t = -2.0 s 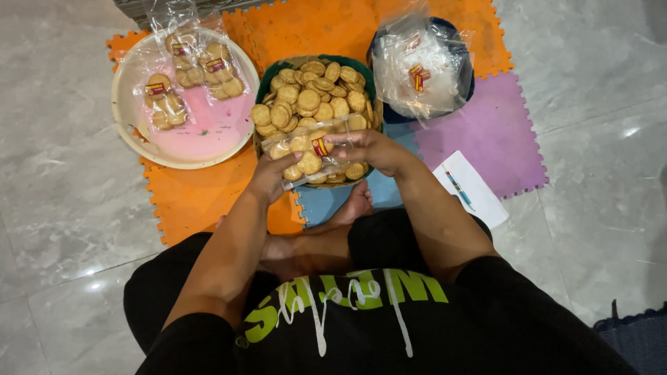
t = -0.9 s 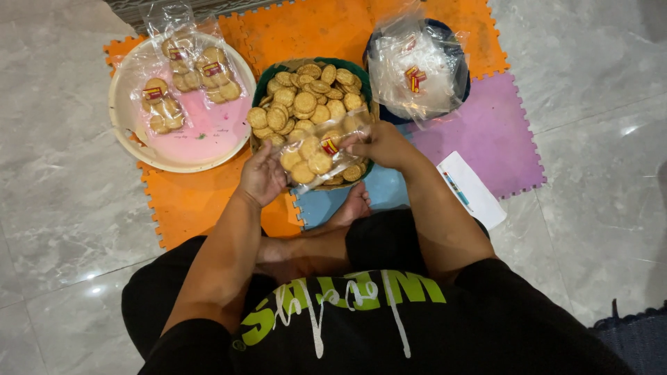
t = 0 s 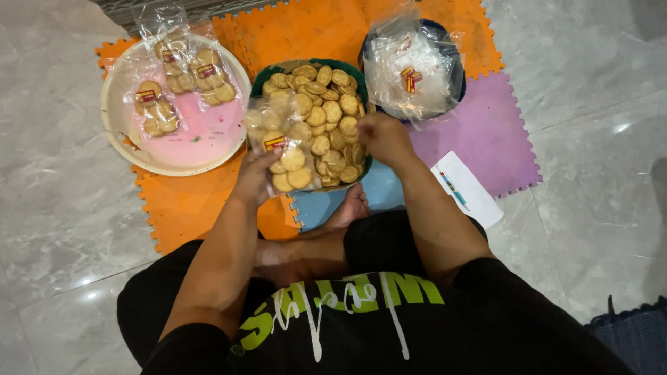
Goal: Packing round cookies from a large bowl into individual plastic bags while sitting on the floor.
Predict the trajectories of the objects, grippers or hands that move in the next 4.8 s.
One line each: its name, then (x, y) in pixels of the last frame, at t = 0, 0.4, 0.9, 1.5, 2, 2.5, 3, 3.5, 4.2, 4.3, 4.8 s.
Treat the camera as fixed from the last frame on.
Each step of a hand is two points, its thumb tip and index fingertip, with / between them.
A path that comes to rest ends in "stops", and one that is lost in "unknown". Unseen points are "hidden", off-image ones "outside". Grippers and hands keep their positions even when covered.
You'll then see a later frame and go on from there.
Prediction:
clear plastic cookie bag with red label: (281, 146) (286, 150) (290, 151) (307, 162) (314, 170) (315, 177) (314, 182) (315, 179) (313, 141) stops
round golden cookie: hidden hidden hidden (354, 113) (337, 129) (335, 159) (330, 174) (329, 175) (336, 137) (335, 139) (328, 145)
left hand: (281, 154)/(280, 145) (287, 157)/(286, 148) (288, 158)/(287, 151) (307, 171)/(304, 163) (313, 181)/(312, 169) (311, 188)/(311, 174) (314, 192)/(315, 176) (314, 195)/(314, 172) (285, 148)/(287, 140) (293, 152)/(287, 139) (298, 155)/(288, 137)
right hand: (358, 133)/(355, 128) (351, 152)/(359, 144) (353, 150)/(362, 157) (359, 118)/(365, 101) (340, 133)/(346, 117) (333, 155)/(330, 148) (331, 174)/(329, 171) (330, 164)/(336, 168) (345, 122)/(347, 127) (343, 125)/(346, 131) (340, 134)/(343, 135)

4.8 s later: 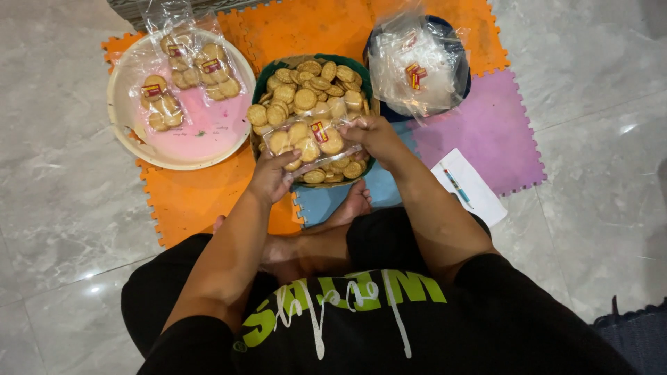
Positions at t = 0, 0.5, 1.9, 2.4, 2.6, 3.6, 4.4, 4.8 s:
clear plastic cookie bag with red label: (312, 140) (309, 141) (309, 145) (328, 175) (329, 179) (329, 177) (335, 171) (342, 176)
round golden cookie: (330, 142) (323, 145) (318, 152) (337, 178) (337, 177) (334, 175) (340, 165) (346, 170)
left hand: (301, 152)/(291, 134) (293, 149)/(285, 137) (293, 151)/(290, 141) (280, 144)/(311, 147) (310, 162)/(318, 153) (319, 140)/(322, 143) (308, 134)/(308, 137) (317, 144)/(319, 143)
right hand: (343, 131)/(346, 132) (342, 142)/(342, 141) (341, 152)/(334, 141) (350, 162)/(344, 148) (336, 150)/(335, 125) (326, 141)/(328, 138) (338, 125)/(341, 129) (327, 139)/(333, 138)

